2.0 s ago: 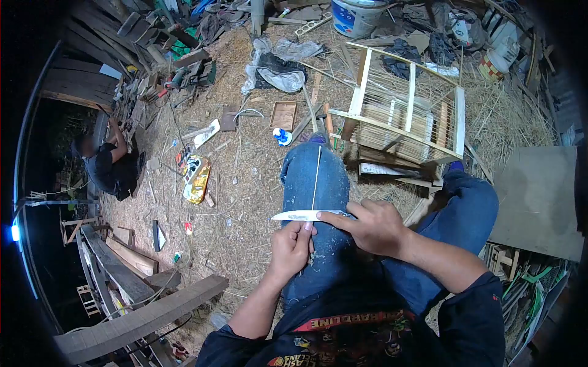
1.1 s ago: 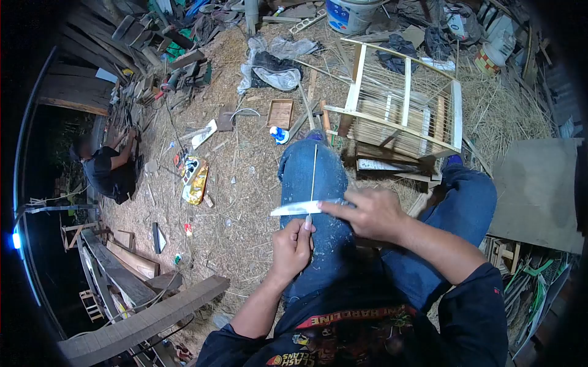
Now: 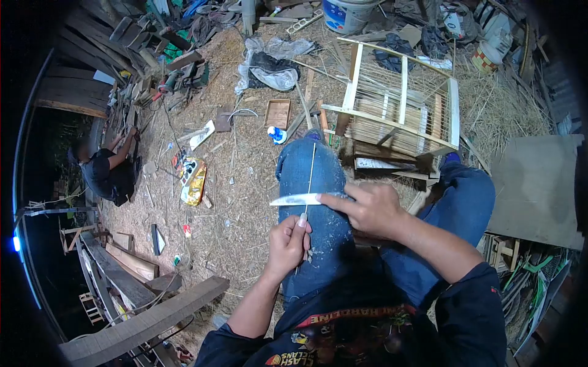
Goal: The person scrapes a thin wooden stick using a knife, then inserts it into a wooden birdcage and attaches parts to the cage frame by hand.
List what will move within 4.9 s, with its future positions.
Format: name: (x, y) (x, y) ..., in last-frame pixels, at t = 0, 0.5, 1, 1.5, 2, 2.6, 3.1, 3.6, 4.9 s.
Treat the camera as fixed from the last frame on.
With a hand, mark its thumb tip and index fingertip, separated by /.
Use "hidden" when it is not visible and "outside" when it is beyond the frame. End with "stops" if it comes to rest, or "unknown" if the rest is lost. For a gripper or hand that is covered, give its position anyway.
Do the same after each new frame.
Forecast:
knife with steel blade and dark handle: (312, 199) (317, 189) (317, 188) (325, 164) (315, 188) (313, 192) (315, 194) (319, 174) (332, 157)
right hand: (343, 207)/(324, 198) (351, 196)/(328, 189) (350, 195)/(326, 189) (357, 175)/(337, 165) (347, 197)/(326, 186) (348, 199)/(324, 191) (353, 194)/(326, 185) (351, 186)/(328, 178) (348, 164)/(357, 169)

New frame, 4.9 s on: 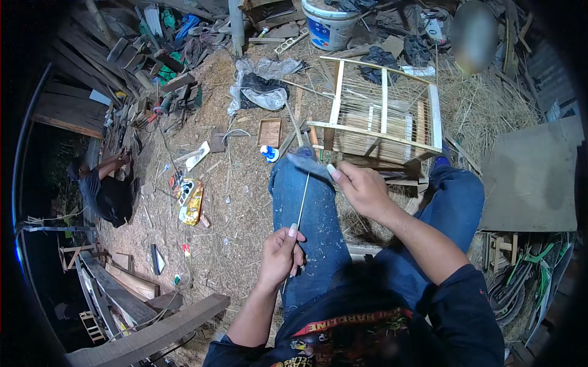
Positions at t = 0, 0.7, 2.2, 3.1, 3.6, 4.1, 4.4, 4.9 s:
knife with steel blade and dark handle: (319, 169) (310, 172) (305, 203) (329, 185) (402, 157) (440, 156) (464, 158) (436, 160)
thin wooden stick: (297, 229) (295, 230) (296, 228) (305, 219) (376, 195) (415, 179) (427, 179) (408, 186)
left hand: (293, 228)/(302, 239) (289, 230)/(296, 243) (292, 225)/(299, 239) (298, 222)/(308, 236) (372, 201)/(369, 199) (408, 164)/(402, 180) (431, 177)/(423, 185) (415, 182)/(409, 182)
right hand: (333, 174)/(343, 178) (324, 178)/(332, 182) (322, 203)/(331, 210) (337, 196)/(339, 203) (384, 169)/(385, 180) (423, 159)/(424, 167) (458, 151)/(450, 163) (430, 160)/(429, 168)

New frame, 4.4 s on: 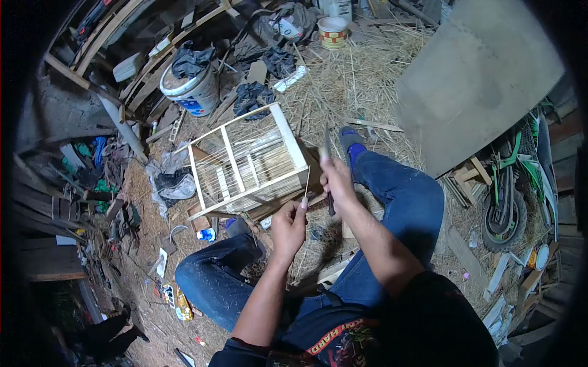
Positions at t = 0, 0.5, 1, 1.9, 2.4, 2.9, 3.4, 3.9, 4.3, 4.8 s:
knife with steel blade and dark handle: (328, 161) (327, 164) (312, 196) (312, 196) (312, 196) hidden hidden hidden hidden hidden
thin wooden stick: (303, 206) (303, 213) (301, 210) (235, 154) (229, 147) (233, 126) (260, 124) stops
left hand: (304, 202)/(305, 211) (306, 206)/(303, 209) (303, 204)/(299, 207) (219, 167)/(216, 169) (221, 155)/(219, 156) (204, 147)/(201, 156) (194, 157)/(190, 159) stops
right hand: (321, 156)/(322, 171) (323, 167)/(328, 173) (329, 158)/(335, 164) (257, 135)/(257, 132) (240, 140)/(241, 136) (240, 123)/(240, 120) (251, 123)/(250, 125) (248, 127)/(250, 128) stops

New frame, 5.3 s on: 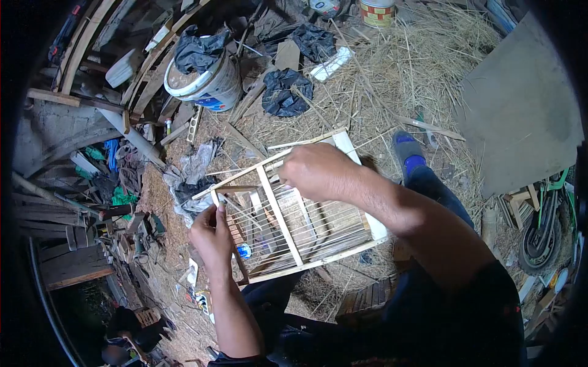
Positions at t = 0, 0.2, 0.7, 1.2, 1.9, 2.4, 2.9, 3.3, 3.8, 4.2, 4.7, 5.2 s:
knife with steel blade and dark handle: hidden hidden hidden hidden hidden hidden hidden hidden hidden hidden (383, 231) (302, 306)
thin wooden stick: (312, 164) (305, 170) (293, 176) (288, 177) (296, 171) (239, 278) (257, 361) (316, 334) outside outside outside outside
left hand: (219, 206)/(214, 206) (220, 206)/(215, 206) (219, 208)/(218, 209) (218, 208)/(216, 208) (217, 207)/(213, 209) (230, 293)/(225, 274) (227, 362)/(232, 354) (303, 325)/(301, 310) (290, 356)/(293, 344) outside/(260, 361) outside/(254, 362) (258, 364)/(263, 361)
right hand: (298, 179)/(299, 178) (294, 180)/(290, 174) (295, 173)/(305, 169) (290, 178)/(301, 175) (307, 158)/(317, 155) (247, 279)/(259, 273) (266, 352)/(270, 350) (340, 269)/(339, 272) (369, 223)/(377, 219) (367, 229)/(371, 222) (360, 250)/(361, 247) (312, 338)/(307, 331)

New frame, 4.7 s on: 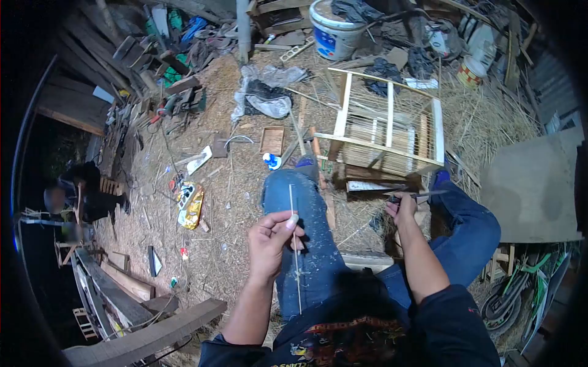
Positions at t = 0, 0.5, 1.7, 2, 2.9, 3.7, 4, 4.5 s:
knife with steel blade and dark handle: (413, 195) (353, 195) (296, 191) (295, 187) (295, 191) (294, 202) (297, 199) (294, 197)
thin wooden stick: (296, 248) (283, 253) (285, 241) (282, 239) (282, 238) (282, 240) stops
left hand: (292, 220)/(294, 214) (288, 224)/(290, 227) (289, 225)/(293, 233) (285, 223)/(292, 231) (287, 219)/(293, 230) (285, 218)/(292, 229) (286, 219)/(293, 230) (286, 231)/(294, 238)
right hand: (397, 193)/(396, 193) (358, 221)/(357, 211) (312, 195)/(322, 197) (310, 191)/(320, 195) (311, 196)/(322, 200) (310, 206)/(322, 211) (313, 206)/(323, 210) (311, 201)/(322, 206)

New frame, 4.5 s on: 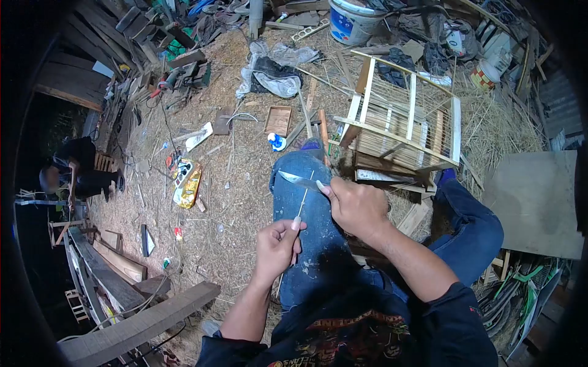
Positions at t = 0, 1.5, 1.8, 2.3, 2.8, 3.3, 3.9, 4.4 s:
knife with steel blade and dark handle: (310, 183) (305, 207) (314, 192) (310, 192) (333, 192) (318, 177) (316, 184) (318, 189)
left hand: (298, 220)/(305, 228) (302, 217)/(305, 220) (301, 217)/(305, 219) (297, 215)/(301, 214) (300, 221)/(304, 230) stops
right hand: (329, 189)/(339, 195) (323, 208)/(336, 212) (307, 206)/(324, 206) (307, 204)/(317, 209) (346, 201)/(355, 203) (335, 181)/(341, 186) (334, 188)/(341, 192) (338, 189)/(344, 192)

